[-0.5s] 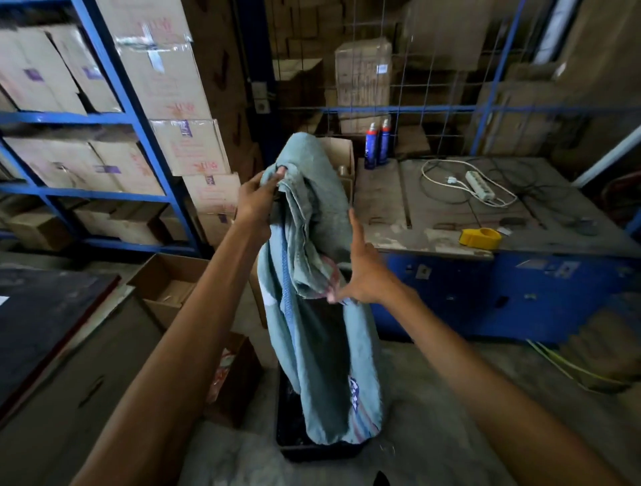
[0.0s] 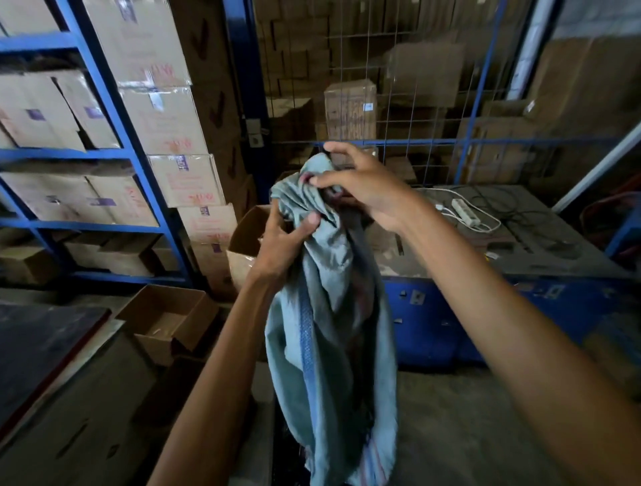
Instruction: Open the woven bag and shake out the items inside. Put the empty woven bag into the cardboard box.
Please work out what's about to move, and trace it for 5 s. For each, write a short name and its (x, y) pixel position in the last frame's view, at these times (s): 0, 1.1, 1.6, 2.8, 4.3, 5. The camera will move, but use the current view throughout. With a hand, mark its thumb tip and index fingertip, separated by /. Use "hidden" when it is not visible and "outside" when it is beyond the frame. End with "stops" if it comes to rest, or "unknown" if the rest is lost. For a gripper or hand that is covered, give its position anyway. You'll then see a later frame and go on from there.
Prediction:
light blue woven bag: (333, 316) (309, 210) (327, 240) (122, 384) (193, 402) (186, 400)
left hand: (310, 212)/(305, 197) (323, 186)/(296, 168) (267, 211)/(270, 231) (60, 326)/(48, 319) (172, 439)/(166, 443) outside
right hand: (311, 180)/(318, 152) (376, 261)/(384, 197) (377, 249)/(386, 233) (155, 379)/(166, 328) (204, 412)/(196, 395) (179, 464)/(175, 449)

